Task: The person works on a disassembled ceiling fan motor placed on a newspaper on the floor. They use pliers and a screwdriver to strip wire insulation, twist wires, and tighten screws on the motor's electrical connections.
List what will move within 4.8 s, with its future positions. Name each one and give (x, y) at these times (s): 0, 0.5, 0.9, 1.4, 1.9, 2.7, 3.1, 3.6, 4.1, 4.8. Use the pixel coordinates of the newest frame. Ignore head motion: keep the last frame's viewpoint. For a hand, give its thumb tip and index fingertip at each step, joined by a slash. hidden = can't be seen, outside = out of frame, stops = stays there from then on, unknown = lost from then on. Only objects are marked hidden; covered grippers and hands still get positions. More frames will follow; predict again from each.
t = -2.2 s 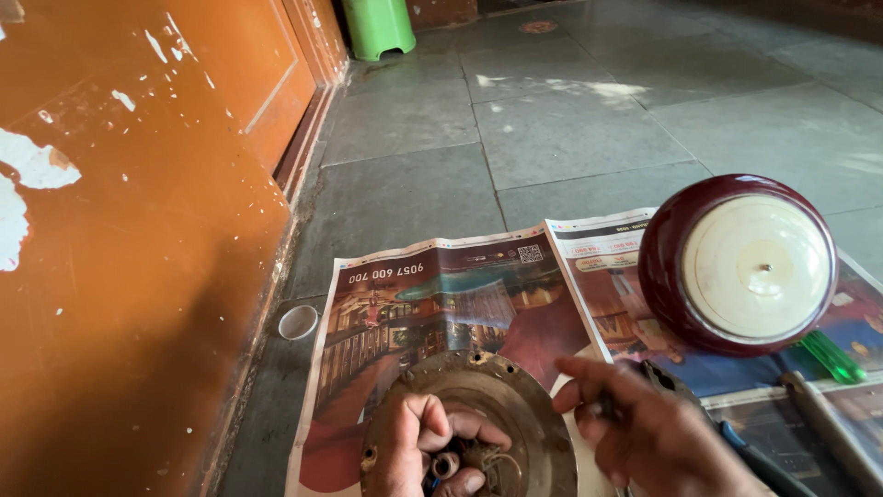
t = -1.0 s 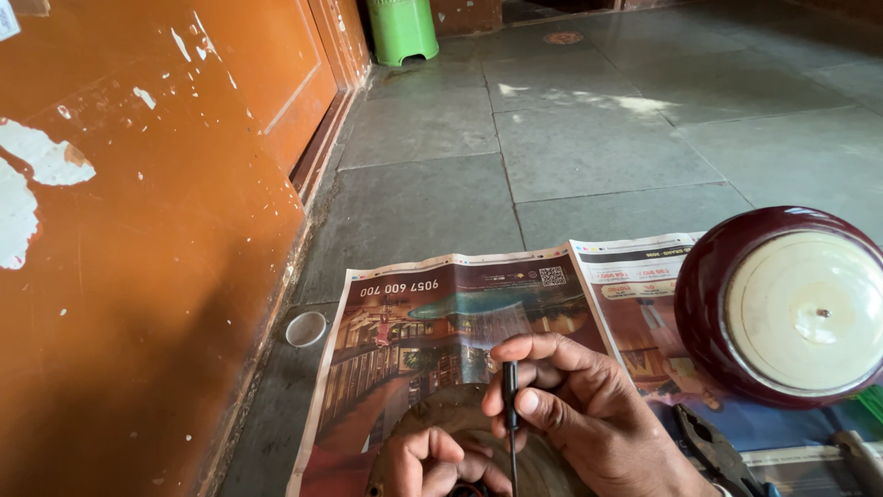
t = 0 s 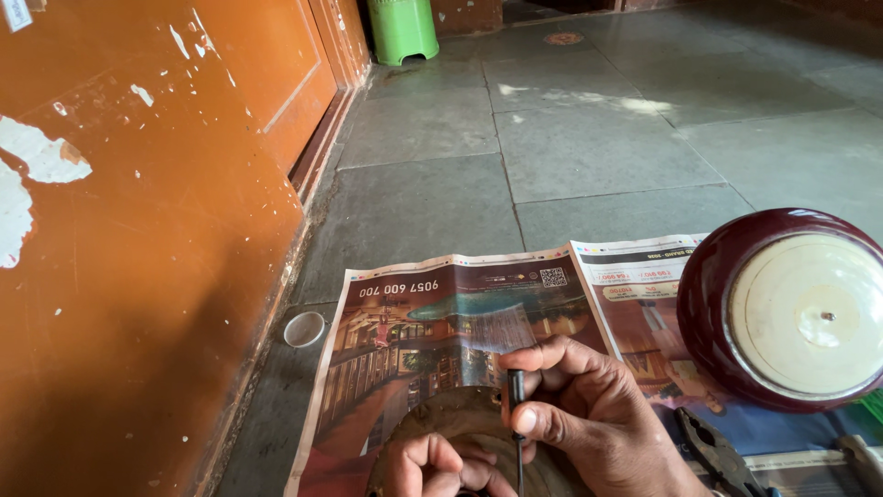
small black screwdriver: (517, 428) (528, 427) (522, 429) (523, 431) (518, 430) (526, 435) (528, 438) (524, 433) (520, 436) (527, 443)
left hand: (457, 457)/(451, 448) (458, 461)/(452, 452) (463, 463)/(454, 452) (466, 468)/(456, 459) (463, 472)/(454, 452) (468, 470)/(450, 451) (468, 468)/(451, 456) (457, 468)/(450, 461) (429, 450)/(444, 464) (451, 461)/(449, 463)
right hand: (522, 413)/(504, 372) (517, 416)/(537, 376) (530, 396)/(527, 379) (529, 400)/(529, 386) (535, 400)/(500, 373) (522, 395)/(517, 373) (526, 397)/(523, 386) (532, 393)/(521, 380) (524, 408)/(518, 392) (527, 413)/(540, 394)

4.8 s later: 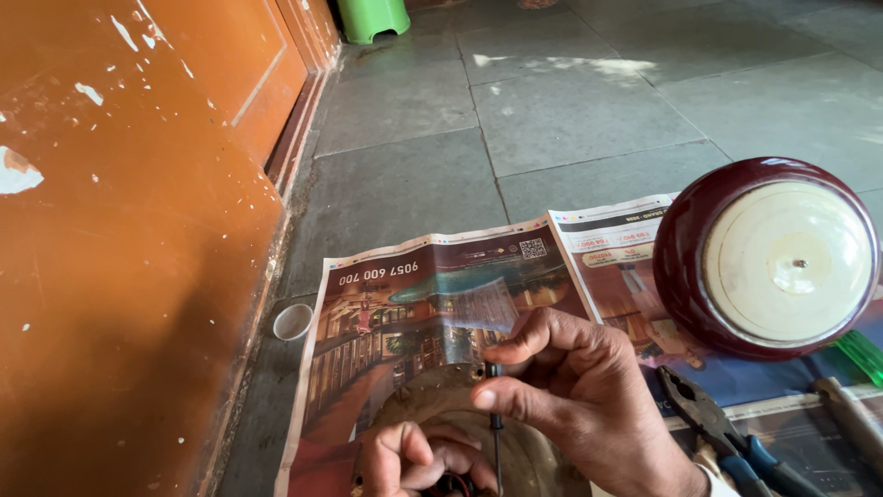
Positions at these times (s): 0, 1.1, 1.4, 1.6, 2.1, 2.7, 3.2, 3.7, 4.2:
left hand: (431, 443)/(429, 446) (404, 430)/(422, 449) (413, 444)/(428, 447) (415, 448)/(439, 446) (416, 439)/(463, 443) (412, 441)/(448, 446) (412, 447)/(453, 418) (418, 454)/(445, 374) (424, 414)/(452, 342)
right hand: (493, 390)/(506, 370) (491, 381)/(477, 361) (494, 379)/(476, 363) (498, 378)/(479, 361) (501, 375)/(485, 360) (510, 378)/(491, 358) (502, 404)/(497, 370) (498, 403)/(477, 373) (493, 401)/(497, 374)

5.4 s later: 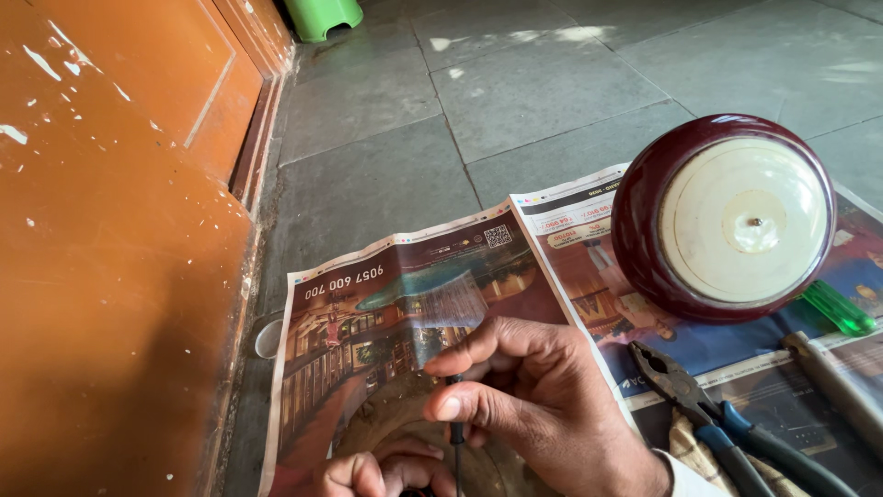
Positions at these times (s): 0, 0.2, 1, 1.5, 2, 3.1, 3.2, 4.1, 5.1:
left hand: (376, 471)/(359, 378) (370, 466)/(359, 372) (370, 453)/(394, 377) (377, 463)/(442, 464) (352, 427)/(411, 409) (385, 466)/(425, 462) (387, 467)/(426, 460) (379, 462)/(436, 455) (374, 417)/(419, 397)
right hand: (449, 398)/(439, 376) (458, 404)/(430, 381) (437, 436)/(424, 370) (448, 408)/(443, 377) (436, 433)/(464, 388) (439, 407)/(433, 372) (443, 400)/(434, 370) (456, 416)/(440, 377) (425, 437)/(452, 387)

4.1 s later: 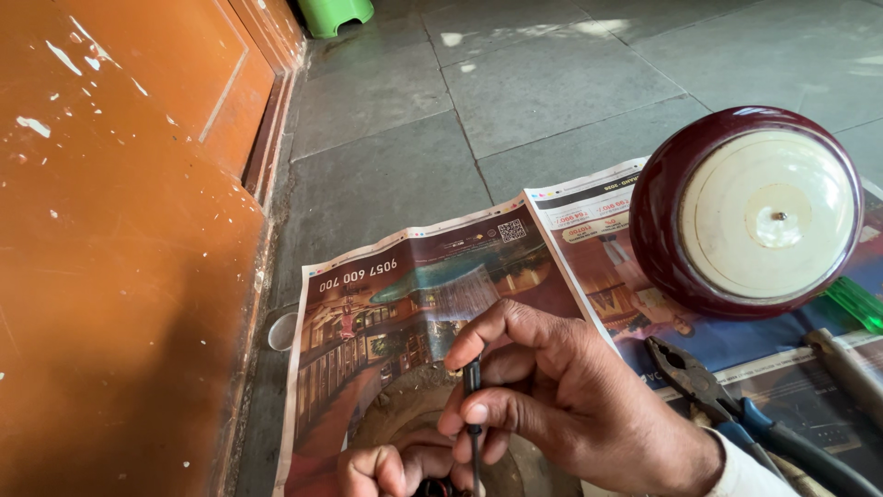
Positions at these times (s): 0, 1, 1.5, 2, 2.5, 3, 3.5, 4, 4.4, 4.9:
left hand: (392, 453)/(448, 446) (387, 407)/(431, 389) (390, 457)/(424, 387) (396, 465)/(424, 432) (398, 459)/(454, 446) (381, 413)/(420, 380) (402, 467)/(454, 460) (394, 458)/(450, 458) (400, 456)/(447, 457) (402, 469)/(450, 457)
right hand: (472, 406)/(456, 367) (440, 427)/(467, 378) (460, 414)/(468, 373) (470, 418)/(483, 381) (469, 401)/(444, 371) (468, 418)/(462, 363) (469, 407)/(443, 364) (464, 417)/(470, 376) (447, 438)/(447, 358) (476, 420)/(457, 373)

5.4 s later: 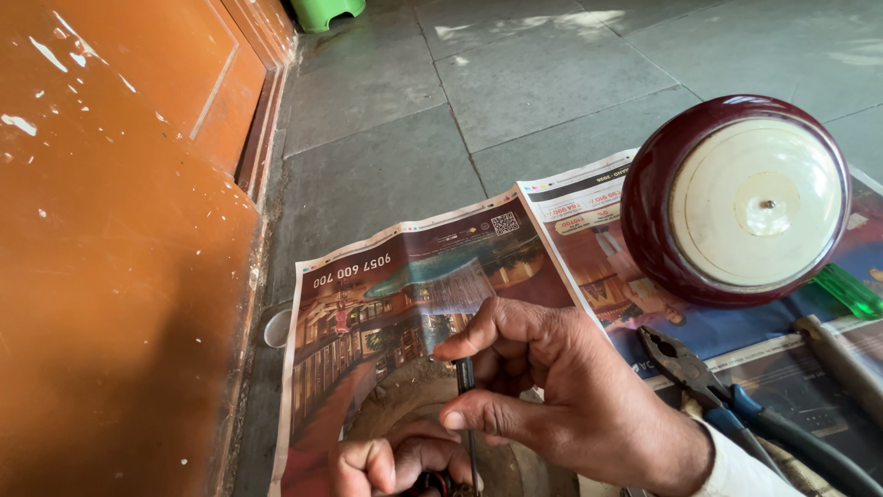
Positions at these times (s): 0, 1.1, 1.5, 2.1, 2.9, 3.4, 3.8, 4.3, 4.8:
small black screwdriver: (468, 418) (464, 412) (463, 414) (460, 414) (458, 424) (464, 412) (501, 341) (561, 473) (565, 478)
left hand: (385, 421)/(453, 431) (396, 446)/(448, 447) (389, 444)/(451, 441) (391, 442)/(446, 437) (388, 436)/(432, 417) (388, 406)/(430, 386) (436, 468)/(410, 452) (360, 417)/(390, 446) (358, 415)/(384, 444)
right hand: (456, 417)/(448, 366) (456, 394)/(445, 362) (446, 391)/(447, 361) (427, 404)/(449, 362) (446, 406)/(450, 371) (438, 385)/(462, 359) (482, 367)/(471, 349) outside/(514, 488) outside/(483, 477)

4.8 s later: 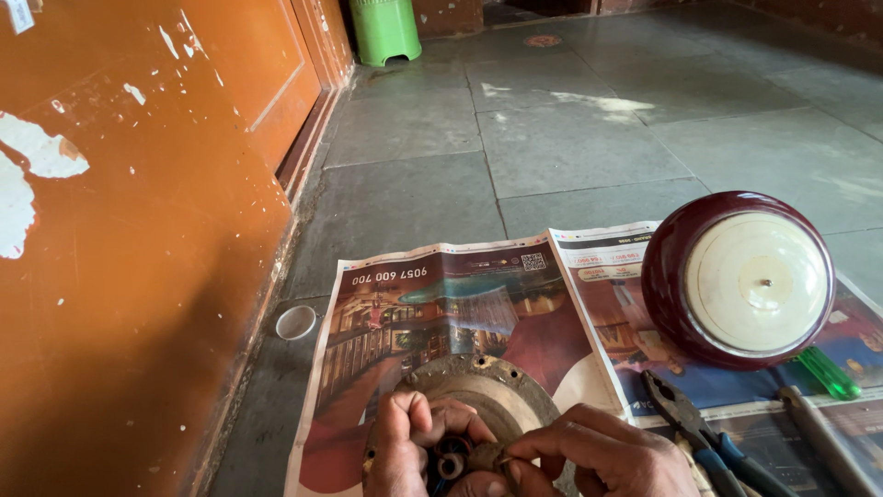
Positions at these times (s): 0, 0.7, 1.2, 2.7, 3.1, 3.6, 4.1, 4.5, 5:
small black screwdriver: (583, 467) (591, 471) (582, 409) (487, 380) (475, 385) (485, 383) (476, 385) (485, 386) (482, 399)
left hand: (405, 387)/(421, 417) (421, 403)/(423, 424) (415, 396)/(431, 423) (406, 392)/(423, 426) (411, 391)/(436, 430) (421, 394)/(440, 423) (424, 396)/(439, 422) (406, 387)/(433, 423) (403, 388)/(430, 421)
right hand: (519, 470)/(516, 451) (521, 477)/(522, 464) (572, 395)/(543, 360) (492, 361)/(472, 337) (476, 389)/(453, 337) (475, 385)/(485, 337) (486, 382)/(462, 335) (485, 385)/(475, 347) (474, 423)/(465, 366)

